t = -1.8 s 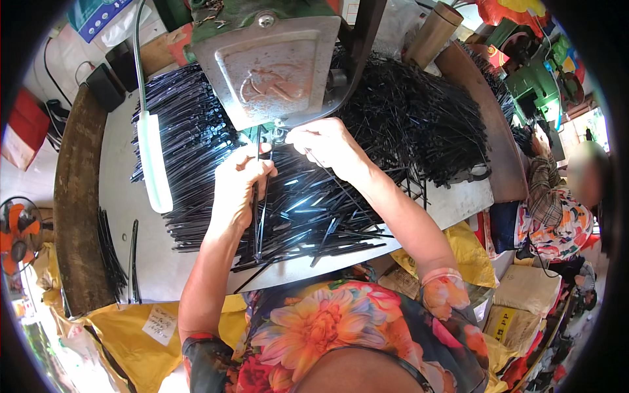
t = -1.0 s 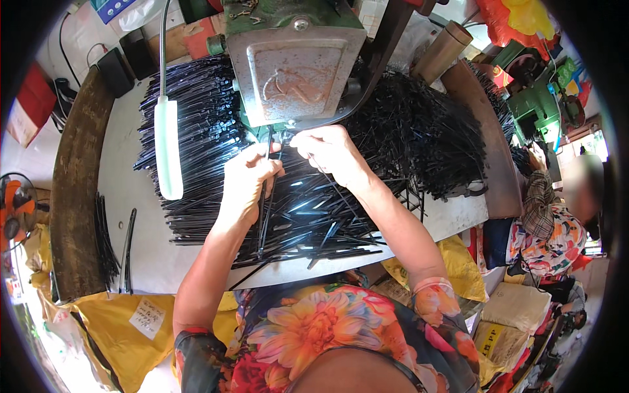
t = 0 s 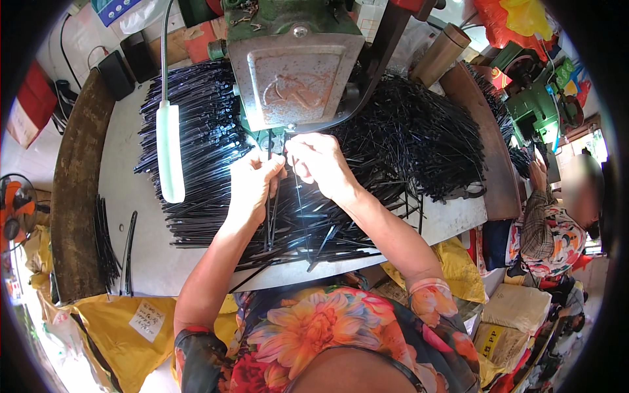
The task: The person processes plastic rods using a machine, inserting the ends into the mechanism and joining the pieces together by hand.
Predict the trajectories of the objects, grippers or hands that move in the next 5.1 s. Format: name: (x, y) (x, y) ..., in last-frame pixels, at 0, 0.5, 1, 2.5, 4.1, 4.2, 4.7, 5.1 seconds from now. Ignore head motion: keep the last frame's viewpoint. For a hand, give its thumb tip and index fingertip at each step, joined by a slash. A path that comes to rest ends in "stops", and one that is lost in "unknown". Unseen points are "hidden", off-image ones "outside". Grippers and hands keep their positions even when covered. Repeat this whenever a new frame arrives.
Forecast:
black hinged rod assembly: (271, 199) (266, 196) (151, 253) (129, 243) stops
thin black rod: (299, 198) (282, 203) hidden hidden hidden hidden hidden hidden
black hinged rod assembly: hidden hidden hidden hidden (301, 165) (303, 171) (321, 145) (325, 144)
left hand: (283, 158)/(279, 167) (278, 157)/(276, 168) (158, 189)/(151, 178) (275, 173)/(274, 165) (286, 176)/(283, 166) (292, 185)/(290, 176) (214, 191)/(219, 185) (247, 167)/(256, 152)
right hand: (291, 144)/(292, 157) (360, 139)/(358, 137) (362, 142)/(363, 138) (364, 155)/(370, 154) (299, 147)/(292, 154) (299, 146)/(291, 153) (319, 134)/(315, 140) (320, 143)/(315, 147)

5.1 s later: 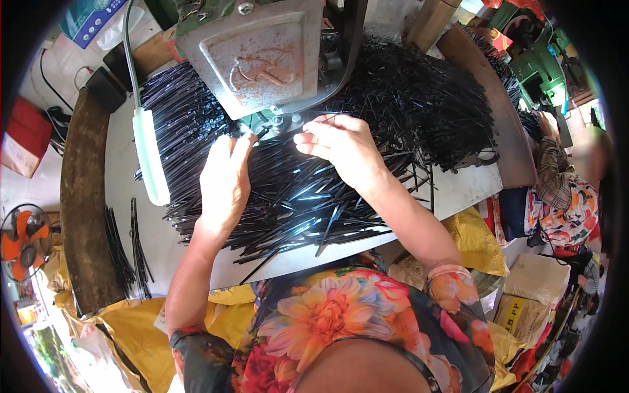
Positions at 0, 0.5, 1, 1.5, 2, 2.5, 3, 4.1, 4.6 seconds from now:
black hinged rod assembly: (319, 122) (278, 115) (276, 114) (258, 141) (283, 151) (272, 118) (270, 119) (271, 119) (282, 118)
left hand: (242, 157)/(249, 140) (253, 147)/(255, 130) (256, 146)/(259, 130) (244, 166)/(245, 175) (279, 167)/(272, 160) (251, 119)/(264, 125) (247, 120)/(260, 124) (253, 122)/(266, 127) (241, 128)/(248, 128)
right hand: (313, 122)/(310, 126) (310, 110)/(304, 108) (310, 111)/(304, 108) (315, 124)/(316, 130) (302, 124)/(296, 131) (320, 99)/(306, 101) (321, 103)/(311, 108) (321, 102)/(312, 108) (318, 111)/(314, 115)

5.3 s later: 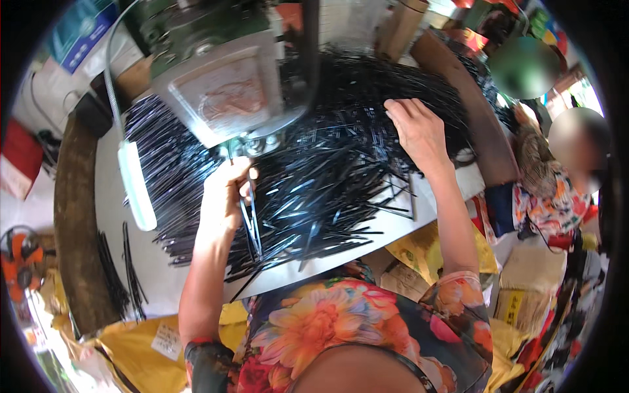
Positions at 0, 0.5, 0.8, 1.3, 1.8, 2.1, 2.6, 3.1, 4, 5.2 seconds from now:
black hinged rod assembly: (249, 208) (243, 217) (244, 216) (246, 214) (250, 212) (255, 211) (248, 207) (133, 273) stops
thin black rod: hidden (323, 188) (324, 190) (318, 189) (294, 206) (281, 210) (267, 205) hidden hidden hidden
left hand: (244, 163)/(248, 163) (248, 174)/(246, 166) (249, 173)/(248, 159) (251, 171)/(248, 158) (252, 167)/(254, 174) (253, 164)/(254, 170) (250, 157)/(252, 163) (135, 222)/(134, 220) (285, 160)/(277, 160) (283, 155)/(275, 155)
right hand: (398, 114)/(390, 106) (270, 149)/(268, 157) (268, 145)/(269, 156) (266, 147)/(273, 160) (263, 151)/(268, 164) (257, 151)/(261, 164) (321, 126)/(320, 125) (342, 120)/(337, 117) (337, 91)/(332, 83) (362, 111)/(361, 108)

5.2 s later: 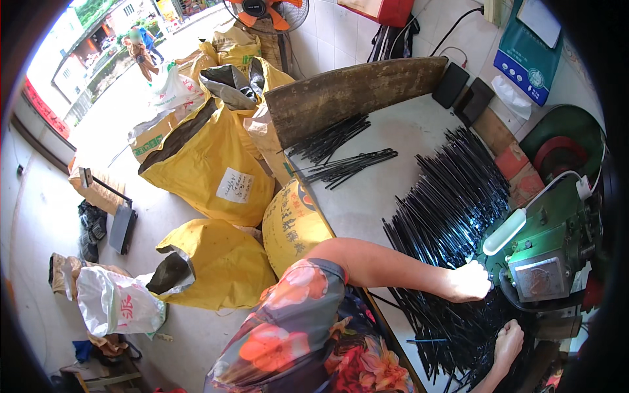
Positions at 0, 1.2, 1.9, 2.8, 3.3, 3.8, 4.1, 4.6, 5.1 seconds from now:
short black rod with wire: hidden hidden hidden hidden hidden hidden (32, 215) (311, 178) hidden
left hand: (476, 292)/(474, 286) (470, 287)/(467, 283) (472, 314)/(470, 306) (473, 291)/(473, 288) (464, 256)/(467, 253) (370, 261)/(396, 245) unknown
right hand: (507, 332)/(508, 330) (491, 310)/(488, 316) (486, 307)/(478, 318) (478, 305)/(475, 302) (481, 287)/(475, 287) (480, 306)/(478, 305) (486, 294)/(482, 295) (474, 293)/(471, 291) (469, 294)/(467, 288)

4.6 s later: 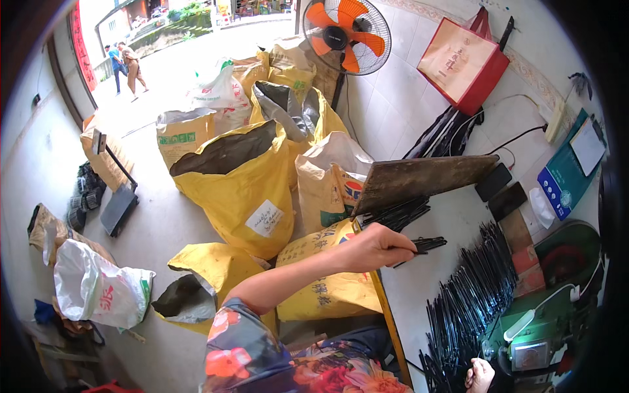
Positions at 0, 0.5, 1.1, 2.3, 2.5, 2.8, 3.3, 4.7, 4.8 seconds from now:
short black rod with wire: (401, 262) hidden hidden (482, 339) (483, 339) (483, 341) (487, 343) (479, 368) (479, 369)
left hand: (409, 257)/(413, 252) (442, 333)/(443, 329) (463, 368)/(461, 366) (477, 338)/(479, 336) (478, 339)/(482, 336) (479, 339)/(481, 337) (479, 339)/(483, 337) (455, 321)/(462, 321) (454, 321)/(462, 321)
right hand: (476, 362)/(473, 359) (473, 362)/(471, 357) (476, 367)/(474, 366) (484, 362)/(479, 365) (486, 362)/(481, 363) (486, 359)/(483, 359) (486, 360)/(482, 358) (490, 363)/(485, 362) (490, 364)/(485, 362)

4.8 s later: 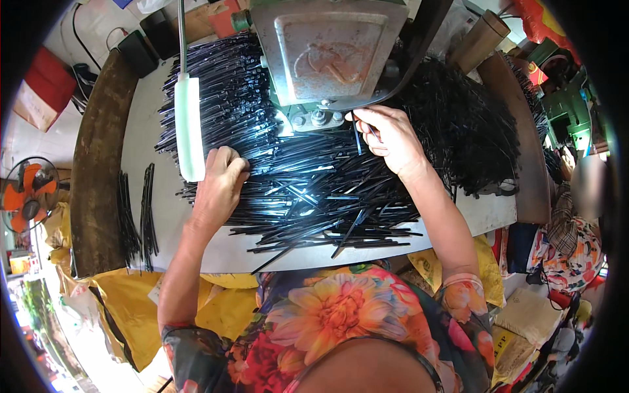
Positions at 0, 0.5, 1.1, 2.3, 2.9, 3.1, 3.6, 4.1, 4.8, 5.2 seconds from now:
short black rod with wire: (356, 135) (363, 124) (364, 114) (361, 112) (325, 137) (323, 143) (332, 113) stops
long black rod: hidden (241, 164) (299, 123) (289, 117) (304, 171) (305, 164) (287, 117) stops
left hand: (243, 174)/(243, 165) (235, 168)/(238, 162) (291, 134)/(292, 123) (285, 135)/(293, 118) (303, 178)/(305, 190) (304, 177)/(298, 183) (289, 118)/(303, 131) (287, 108)/(298, 116) (288, 112)/(299, 117) (289, 114)/(299, 120)
right hand: (359, 112)/(352, 120) (362, 126)/(357, 130) (355, 113)/(350, 114) (354, 113)/(350, 113) (309, 148)/(310, 153) (331, 134)/(324, 138) (362, 101)/(347, 101) (360, 103)/(347, 105) (362, 107)/(347, 107) (363, 108)/(348, 110)

